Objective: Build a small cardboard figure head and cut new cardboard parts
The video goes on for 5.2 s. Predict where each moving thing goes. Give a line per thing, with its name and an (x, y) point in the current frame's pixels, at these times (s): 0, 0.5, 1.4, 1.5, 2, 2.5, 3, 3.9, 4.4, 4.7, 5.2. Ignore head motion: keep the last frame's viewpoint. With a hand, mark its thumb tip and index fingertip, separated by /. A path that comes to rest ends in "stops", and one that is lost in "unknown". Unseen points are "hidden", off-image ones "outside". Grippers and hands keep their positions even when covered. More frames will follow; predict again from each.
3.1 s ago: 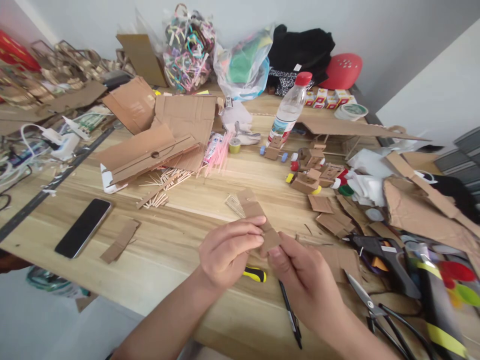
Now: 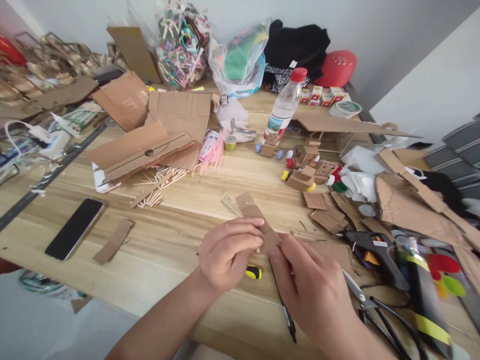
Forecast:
small creased cardboard strip with holes: (258, 221) (262, 224) (255, 223) (256, 223) (258, 229) (262, 226) (265, 231) (260, 232) (260, 231) (268, 232) (263, 218)
left hand: (255, 240)/(263, 244) (255, 232)/(270, 237) (259, 252)/(265, 246) (257, 252)/(262, 247) (262, 257)/(266, 254) (263, 256)/(274, 252) (270, 252)/(274, 249) (263, 257)/(269, 257) (265, 258)/(271, 258) (260, 250)/(269, 251) (271, 241)/(271, 237)
right hand: (274, 242)/(277, 273) (269, 239)/(271, 269) (266, 245)/(262, 259) (271, 248)/(261, 256) (266, 248)/(269, 280) (278, 243)/(265, 258) (286, 253)/(270, 255) (279, 254)/(268, 260) (266, 252)/(261, 273) (278, 245)/(263, 253) (286, 243)/(271, 246)

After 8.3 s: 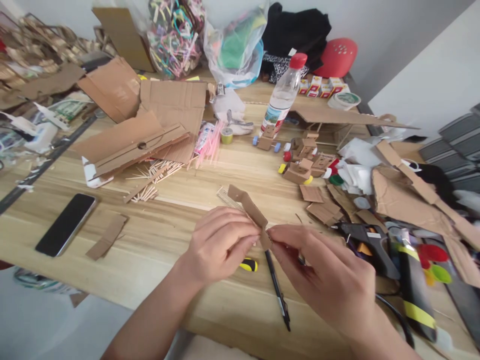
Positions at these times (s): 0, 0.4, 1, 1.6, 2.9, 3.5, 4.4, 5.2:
left hand: (255, 229)/(260, 236) (257, 233)/(263, 237) (252, 228)/(263, 235) (257, 232)/(263, 239) (252, 221)/(261, 230) (252, 219)/(258, 230) (256, 224)/(259, 235) (256, 229)/(261, 238)
right hand: (278, 235)/(269, 243) (280, 233)/(262, 236) (277, 231)/(262, 241) (278, 234)/(258, 240) (275, 229)/(259, 235) (270, 233)/(261, 237) (268, 234)/(267, 258) (274, 237)/(273, 263)

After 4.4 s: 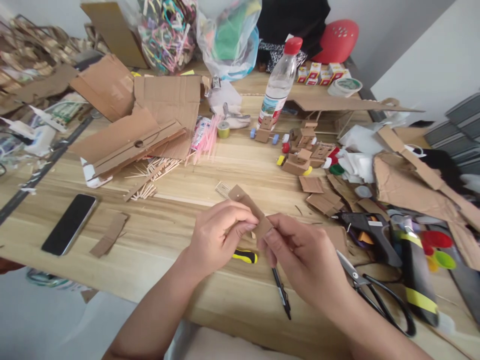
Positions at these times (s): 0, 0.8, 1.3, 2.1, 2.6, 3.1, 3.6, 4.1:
small creased cardboard strip with holes: (251, 208) (254, 212) (261, 219) (252, 251) (253, 245) (258, 260) (251, 260) (246, 254)
left hand: (252, 216)/(256, 227) (253, 221)/(258, 230) (251, 213)/(256, 226) (266, 226)/(264, 231) (264, 223)/(262, 229) (266, 227)/(263, 232) (252, 229)/(260, 234) (261, 231)/(262, 237)
right hand: (265, 226)/(264, 250) (271, 228)/(270, 254) (270, 223)/(261, 233) (265, 228)/(264, 242) (274, 228)/(267, 238) (269, 229)/(267, 241) (256, 231)/(263, 239) (264, 223)/(262, 229)

